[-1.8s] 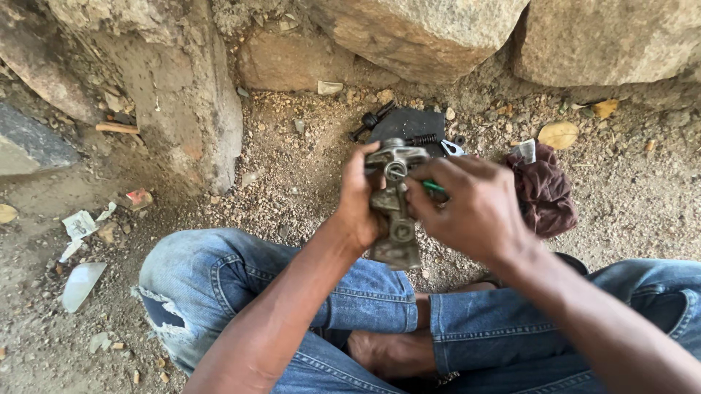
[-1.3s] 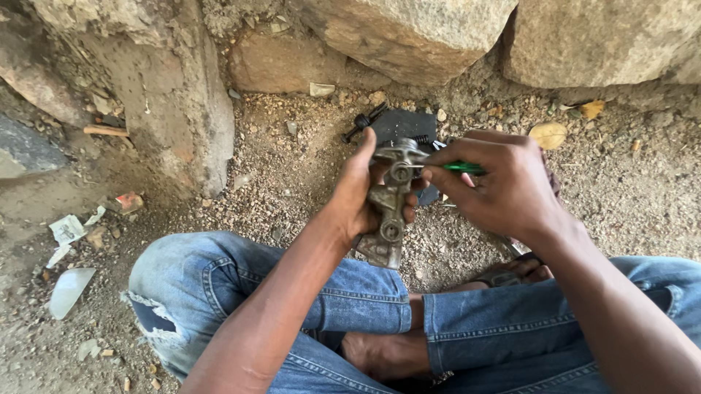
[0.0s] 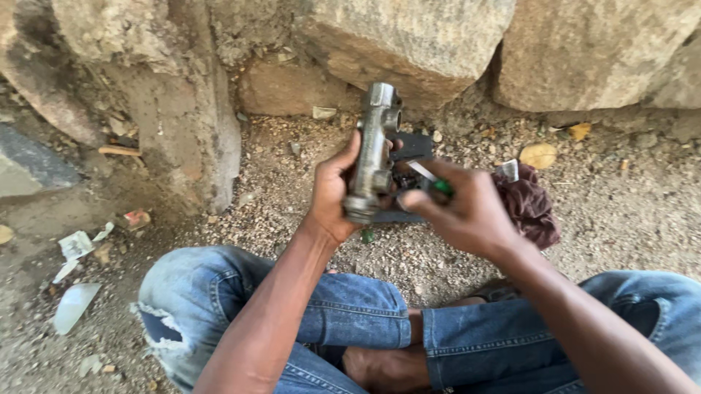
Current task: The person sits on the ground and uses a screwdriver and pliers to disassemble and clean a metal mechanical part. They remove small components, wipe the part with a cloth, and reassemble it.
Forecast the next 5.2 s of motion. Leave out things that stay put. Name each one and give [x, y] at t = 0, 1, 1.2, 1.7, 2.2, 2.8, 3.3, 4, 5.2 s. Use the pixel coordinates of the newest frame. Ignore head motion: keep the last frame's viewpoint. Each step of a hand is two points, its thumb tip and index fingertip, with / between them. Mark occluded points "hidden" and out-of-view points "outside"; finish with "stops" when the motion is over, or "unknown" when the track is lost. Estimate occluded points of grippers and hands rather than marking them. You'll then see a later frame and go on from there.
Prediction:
metal master cylinder body: [371, 153] [372, 158] [369, 161] [370, 164] [367, 161] [363, 159] [370, 171] [367, 169] [357, 168]
small green-handled screwdriver: [435, 182] [419, 201] [414, 205] [415, 209] [411, 209] hidden hidden [411, 213] [406, 193]
left hand: [353, 137]/[386, 133] [365, 137]/[384, 137] [361, 136]/[379, 139] [366, 141]/[384, 143] [359, 139]/[380, 141] [352, 132]/[373, 143] [359, 134]/[381, 155] [372, 146]/[384, 153] [351, 145]/[366, 152]
right hand: [407, 200]/[414, 173] [401, 203]/[401, 194] [399, 200]/[397, 195] [399, 209]/[395, 202] [400, 197]/[398, 196] [397, 191]/[394, 192] [403, 194]/[393, 193] [395, 209]/[396, 208] [393, 200]/[387, 196]

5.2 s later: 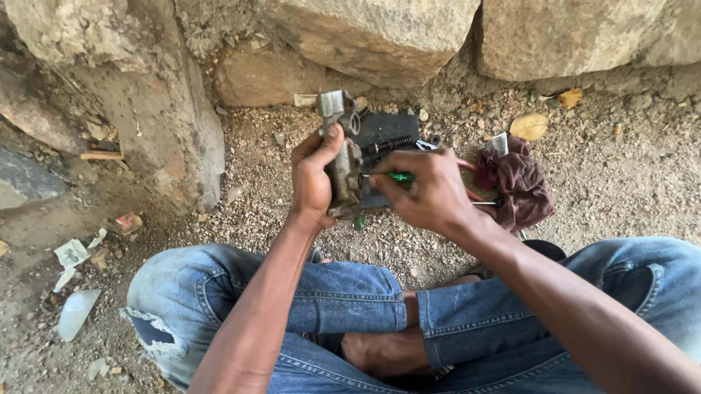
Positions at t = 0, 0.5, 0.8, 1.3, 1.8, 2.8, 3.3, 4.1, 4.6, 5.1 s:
small green-handled screwdriver: [394, 176] [392, 191] [393, 192] [399, 176] [397, 180] [394, 180] [395, 176] [398, 185] [396, 178] [400, 184]
left hand: [334, 131]/[351, 137] [341, 136]/[357, 142] [338, 135]/[352, 143] [346, 132]/[354, 142] [339, 132]/[351, 144] [345, 136]/[354, 148] [347, 132]/[358, 140] [355, 136]/[362, 139] [356, 132]/[364, 138] [363, 135]/[366, 141]

